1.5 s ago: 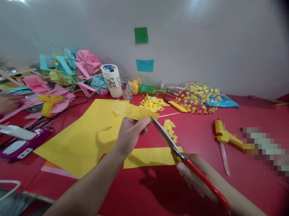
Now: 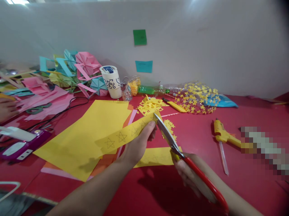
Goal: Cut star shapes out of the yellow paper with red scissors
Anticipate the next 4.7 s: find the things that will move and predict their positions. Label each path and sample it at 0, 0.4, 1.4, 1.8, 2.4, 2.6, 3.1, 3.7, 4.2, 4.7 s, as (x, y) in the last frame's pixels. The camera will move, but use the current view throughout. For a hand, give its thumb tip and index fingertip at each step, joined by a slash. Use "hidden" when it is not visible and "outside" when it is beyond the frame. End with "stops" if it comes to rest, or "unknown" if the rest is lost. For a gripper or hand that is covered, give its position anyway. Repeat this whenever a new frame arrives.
yellow paper strip with drawn stars: (129, 133) (128, 125) (146, 109) (147, 109) (149, 111) (149, 111) (149, 111) (143, 110) (141, 113) (141, 114)
left hand: (152, 121)/(156, 133) (150, 121)/(153, 129) (147, 116)/(147, 123) (148, 117)/(149, 122) (149, 118)/(149, 123) (148, 117)/(149, 123) (148, 117)/(148, 123) (152, 121)/(153, 123) (153, 123)/(153, 131) (153, 123)/(152, 130)
right hand: (174, 159)/(181, 173) (170, 161)/(181, 172) (175, 164)/(185, 174) (177, 164)/(184, 175) (173, 163)/(185, 174) (173, 163)/(186, 174) (173, 160)/(185, 174) (175, 162)/(180, 174) (175, 161)/(182, 174) (172, 162)/(185, 173)

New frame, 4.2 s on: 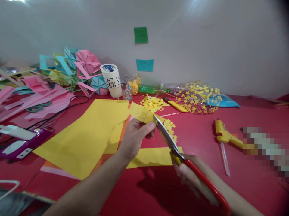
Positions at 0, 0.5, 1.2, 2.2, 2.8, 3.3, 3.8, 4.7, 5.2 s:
yellow paper strip with drawn stars: (142, 113) (142, 113) (152, 112) (158, 114) (158, 118) stops
left hand: (154, 123)/(154, 131) (153, 123)/(153, 130) (146, 115)/(145, 120) (147, 118)/(148, 123) (148, 119)/(148, 124) (148, 120)/(145, 125) (148, 120)/(145, 124) (152, 123)/(149, 132) (153, 123)/(151, 132)
right hand: (176, 162)/(183, 175) (172, 162)/(186, 174) (175, 164)/(186, 177) (175, 167)/(189, 178) (178, 166)/(188, 178) (178, 165)/(188, 177) (172, 168)/(186, 176) (175, 166)/(185, 178) (173, 163)/(182, 177)

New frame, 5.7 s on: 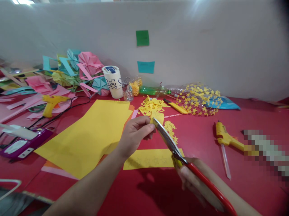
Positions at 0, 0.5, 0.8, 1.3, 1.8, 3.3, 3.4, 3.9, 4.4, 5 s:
yellow paper strip with drawn stars: (158, 117) (165, 117) (171, 124) (177, 142) (163, 141) (165, 146) (165, 146) (163, 144) (164, 144) (158, 139)
left hand: (154, 125)/(152, 133) (150, 121)/(152, 125) (147, 118)/(149, 121) (147, 120)/(147, 125) (149, 119)/(151, 124) (149, 120)/(151, 128) (149, 120)/(151, 128) (149, 122)/(151, 130) (149, 122)/(151, 130) (146, 119)/(147, 126)
right hand: (172, 167)/(186, 180) (175, 165)/(185, 178) (177, 169)/(188, 179) (178, 170)/(187, 178) (174, 167)/(185, 180) (175, 164)/(188, 178) (173, 165)/(187, 178) (176, 166)/(186, 180) (171, 165)/(185, 178) (171, 166)/(184, 180)

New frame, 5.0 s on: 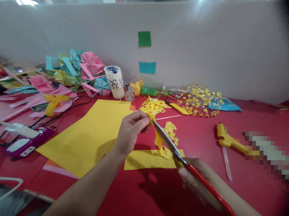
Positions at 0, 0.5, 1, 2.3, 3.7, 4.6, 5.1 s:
red-handled scissors: (186, 165) (186, 166) (186, 168) (200, 144) (204, 146) (187, 155) (186, 156)
yellow paper strip with drawn stars: (159, 139) (174, 132) (170, 126) (169, 152) (179, 153) (153, 132) (150, 132)
left hand: (148, 119)/(148, 126) (153, 123)/(153, 129) (155, 124)/(155, 133) (162, 130)/(158, 134) (181, 143)/(180, 140) (161, 122)/(158, 125) (160, 122)/(157, 123)
right hand: (173, 167)/(186, 182) (178, 169)/(188, 182) (181, 169)/(188, 185) (190, 143)/(190, 161) (188, 146)/(192, 157) (176, 161)/(186, 168) (175, 162)/(187, 169)

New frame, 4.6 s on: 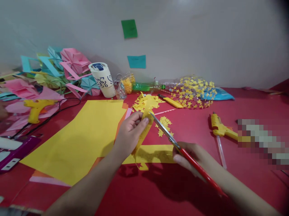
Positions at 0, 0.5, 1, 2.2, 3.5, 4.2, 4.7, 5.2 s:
yellow paper strip with drawn stars: (144, 131) (140, 131) (141, 130) (140, 130) (138, 129) (147, 137) (152, 137) (151, 137)
left hand: (151, 119)/(148, 122) (150, 119)/(148, 120) (152, 121)/(150, 122) (151, 120)/(148, 122) (148, 123)/(144, 126) (149, 121)/(148, 127) (150, 121)/(154, 123) (150, 121)/(155, 120)
right hand: (169, 157)/(180, 163) (168, 159)/(181, 164) (169, 160)/(182, 166) (169, 156)/(180, 166) (169, 157)/(183, 168) (173, 154)/(180, 167) (170, 154)/(176, 171) (167, 155)/(179, 170)

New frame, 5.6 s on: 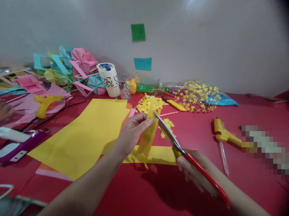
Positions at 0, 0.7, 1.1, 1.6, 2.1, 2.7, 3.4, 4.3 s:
yellow paper strip with drawn stars: (149, 133) (149, 122) (130, 120) (128, 119) (127, 119) (131, 116) (129, 114) (129, 114)
left hand: (153, 119)/(151, 125) (166, 130)/(164, 142) (145, 118)/(147, 132) (148, 117)/(148, 132) (149, 117)/(148, 132) (149, 116)/(148, 130) (150, 120)/(146, 133) (150, 121)/(145, 133)
right hand: (171, 155)/(183, 169) (178, 148)/(180, 166) (173, 159)/(182, 171) (175, 162)/(183, 173) (172, 159)/(182, 171) (173, 157)/(183, 170) (176, 163)/(184, 173) (170, 161)/(184, 171)

